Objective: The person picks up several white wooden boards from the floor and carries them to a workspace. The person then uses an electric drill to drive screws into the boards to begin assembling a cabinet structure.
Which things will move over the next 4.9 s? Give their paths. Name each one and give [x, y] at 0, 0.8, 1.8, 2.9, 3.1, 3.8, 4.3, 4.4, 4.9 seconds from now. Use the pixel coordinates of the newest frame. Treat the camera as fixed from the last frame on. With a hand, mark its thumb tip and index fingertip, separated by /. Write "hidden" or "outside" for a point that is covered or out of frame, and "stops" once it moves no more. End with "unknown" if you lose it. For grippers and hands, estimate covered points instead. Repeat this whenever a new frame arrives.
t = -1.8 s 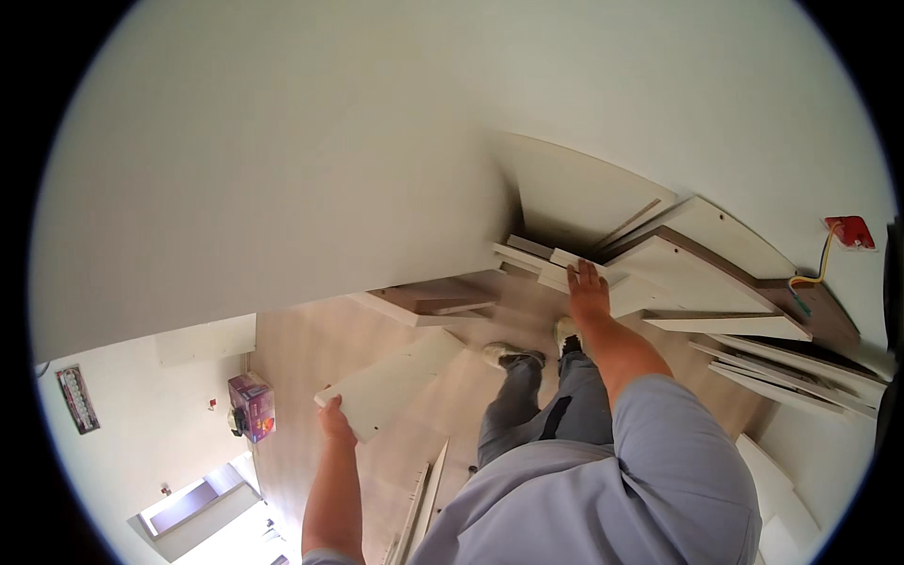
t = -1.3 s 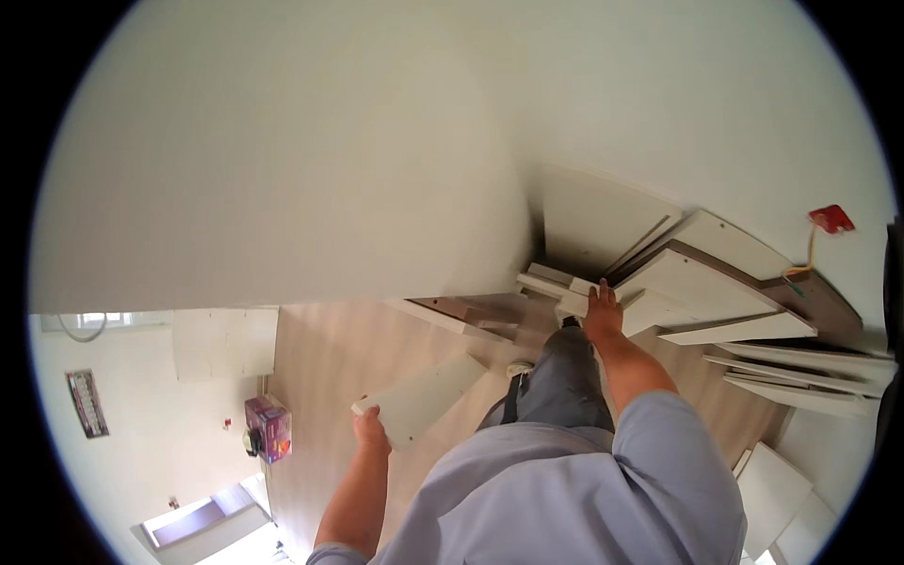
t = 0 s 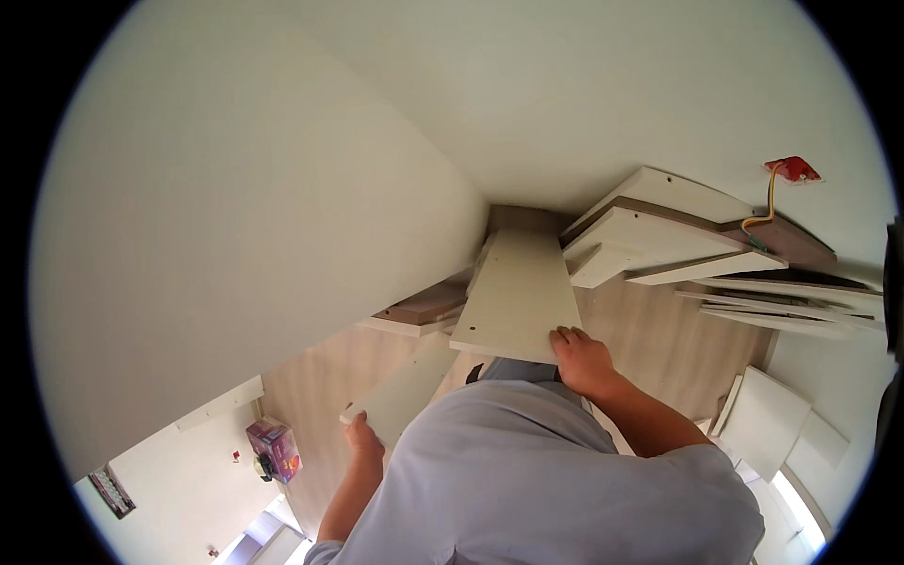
long narrow white board: [405, 388] [402, 381] [386, 395] [407, 406] [417, 419] [397, 425] [363, 477] [350, 489] [309, 548]
wide white panel: [517, 294] [517, 261] [527, 190] [539, 177] [539, 177] hidden hidden hidden hidden
left hand: [362, 414]/[353, 401] [360, 408]/[352, 395] [362, 413]/[355, 403] [370, 422]/[362, 415] [378, 428]/[370, 423] [383, 435]/[387, 436] [369, 495]/[376, 492] [364, 508]/[368, 502] outside
right hand: [565, 355]/[558, 337] [582, 295]/[573, 278] [572, 223]/[576, 178] [578, 323]/[579, 313] [592, 304]/[592, 295] [536, 277]/[538, 275] [381, 354]/[388, 349] [364, 369]/[372, 363] [292, 422]/[302, 420]

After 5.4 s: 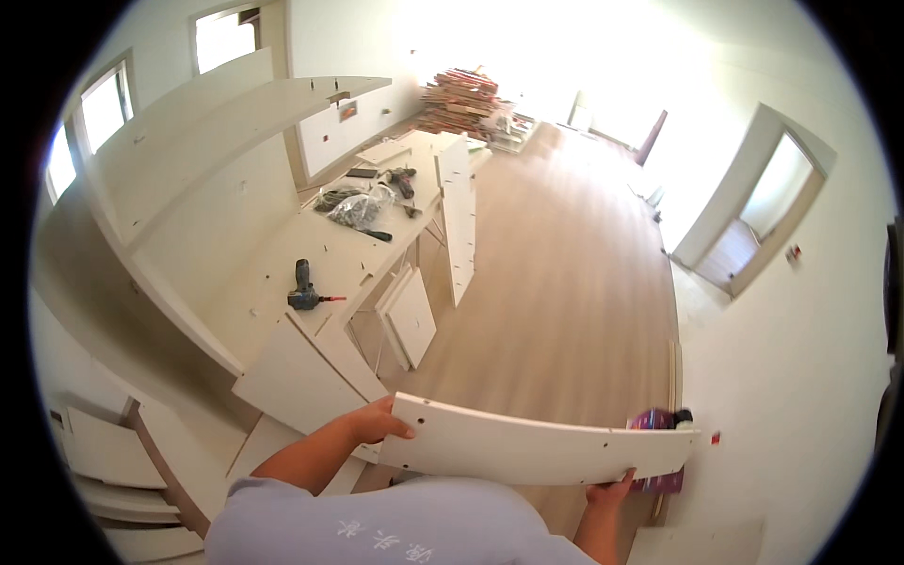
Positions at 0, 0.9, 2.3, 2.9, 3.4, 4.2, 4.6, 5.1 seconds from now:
long narrow white board: [540, 449] [604, 260] [601, 139] [575, 129] [553, 121] [469, 124] [447, 147] [442, 155]
left hand: [412, 434]/[428, 413] [476, 254]/[471, 264] [490, 213]/[488, 219] [477, 191]/[471, 194] [444, 154]/[434, 147] [492, 212]/[488, 218] [515, 224]/[514, 230] [508, 212]/[507, 221]
right hand: [638, 470]/[624, 454] [652, 276]/[654, 273] [604, 157]/[607, 157] [590, 135]/[589, 136] [584, 119]/[579, 120] [490, 114]/[485, 118] [464, 136]/[460, 140] [460, 150]/[458, 153]

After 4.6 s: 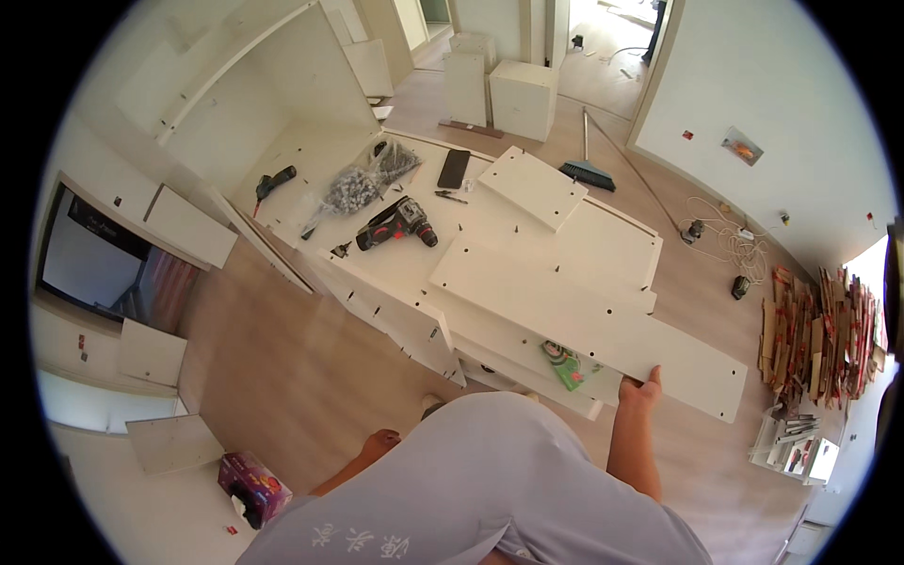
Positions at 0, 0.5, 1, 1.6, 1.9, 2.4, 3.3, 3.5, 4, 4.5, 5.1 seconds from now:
long narrow white board: [593, 325] [567, 317] [554, 314] [552, 302] stops
blue cordless driver with red bit: [273, 182] [273, 182] [273, 182] [273, 182] [273, 182] [273, 182] [279, 183] [284, 181] [257, 175] [238, 274] [254, 343]
left hand: [396, 439]/[395, 437] [416, 436]/[413, 433] [413, 425]/[409, 423] [396, 429]/[393, 426] [372, 420]/[372, 417] [302, 371]/[304, 370] [280, 198]/[280, 199] [285, 195]/[285, 202] [254, 192]/[253, 181] [270, 264]/[277, 251] [362, 218]/[369, 213]
right hand: [658, 366]/[652, 357] [614, 360]/[609, 357] [597, 356]/[592, 356] [596, 357]/[586, 367] [556, 345]/[551, 348] [522, 335]/[519, 335] [375, 438]/[384, 437] [356, 449]/[366, 448] [331, 347]/[340, 342] [265, 316]/[280, 297] [279, 367]/[288, 366]

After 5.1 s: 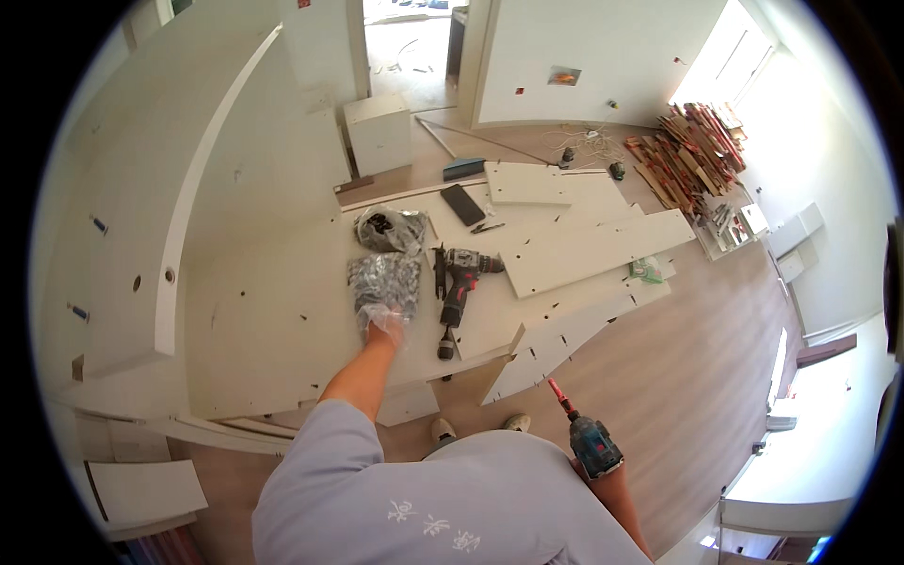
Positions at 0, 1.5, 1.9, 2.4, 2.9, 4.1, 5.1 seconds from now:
blue cordless driver with red bit: [593, 445] [682, 327] [688, 300] [675, 260] [604, 242] [555, 263] [593, 239]
small metal screw: hidden [575, 341] [610, 337] [583, 272] [541, 266] hidden hidden
left hand: [396, 312]/[390, 305] [565, 337]/[572, 342] [606, 319]/[603, 333] [581, 254]/[577, 272] [544, 248]/[545, 269] [519, 297]/[509, 308] [508, 290]/[504, 298]
right hand: [568, 461]/[576, 447] [659, 360]/[655, 344] [673, 336]/[659, 322] [662, 298]/[647, 273] [610, 270]/[602, 255] [577, 273]/[574, 272] [607, 263]/[598, 248]

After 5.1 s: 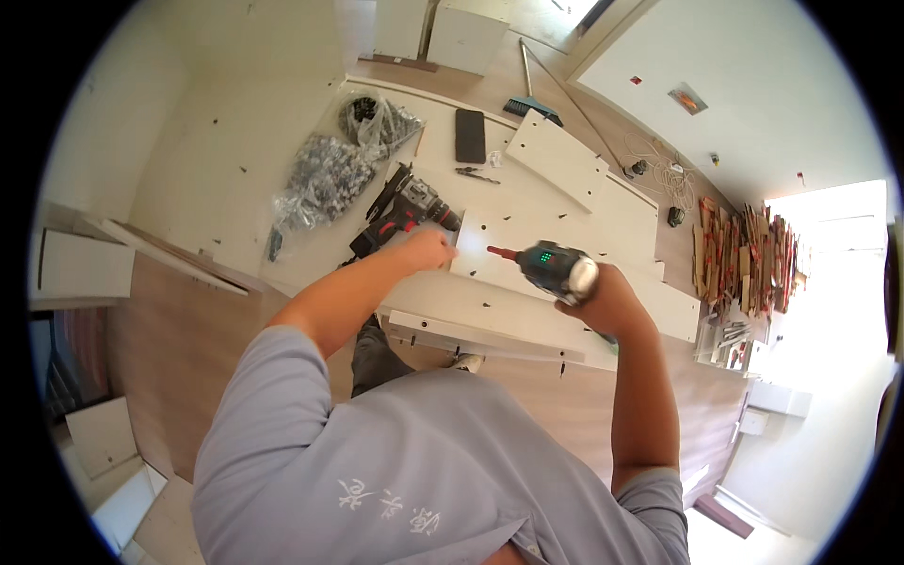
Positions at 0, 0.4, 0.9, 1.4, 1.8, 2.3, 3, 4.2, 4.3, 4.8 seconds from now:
blue cordless driver with red bit: [558, 271] [629, 351] [647, 412] [651, 420] [660, 327] [631, 298] [630, 304] [684, 350] [686, 352] [710, 346]
small metal screw: hidden [494, 238] [568, 315] [578, 355] [609, 309] hidden hidden [613, 312] stops
left hand: [454, 254]/[445, 259] [504, 240]/[513, 243] [583, 314]/[587, 317] [593, 357]/[596, 367] [578, 324]/[567, 295] [561, 322]/[560, 287] [560, 323]/[560, 288] [666, 346]/[661, 321] [676, 342]/[663, 320] [577, 290]/[556, 260]
right hand: [561, 309]/[566, 283] [609, 377]/[623, 347] [625, 430]/[639, 404] [630, 438]/[641, 412] [652, 349]/[652, 339] [656, 307]/[653, 303] [654, 312]/[649, 308] [682, 372]/[673, 354] [682, 373]/[673, 355] [702, 360]/[700, 348]

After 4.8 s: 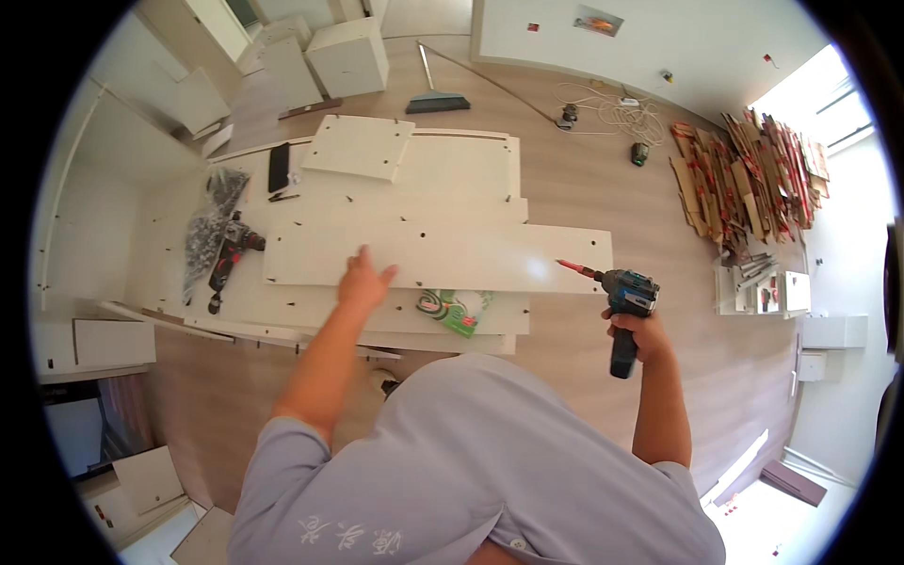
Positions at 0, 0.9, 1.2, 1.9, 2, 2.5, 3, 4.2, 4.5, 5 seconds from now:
blue cordless driver with red bit: [629, 298] [644, 295] [632, 292] [650, 323] [611, 348] [362, 420] [276, 412] [210, 314] [199, 238] [213, 236]
left hand: [391, 269]/[357, 244] [387, 278]/[340, 251] [387, 277]/[340, 250] [382, 288]/[357, 268] [391, 321]/[381, 305] [311, 485]/[313, 492] [298, 487]/[299, 483] [203, 354]/[207, 352] [193, 414]/[195, 413] [181, 405]/[184, 404]
right hand: [615, 321]/[614, 304] [642, 321]/[647, 314] [640, 320]/[648, 308] [634, 353]/[637, 323] [598, 379]/[595, 346] [375, 446]/[364, 429] [293, 433]/[280, 418] [206, 333]/[206, 317] [201, 258]/[207, 228] [223, 276]/[224, 252]

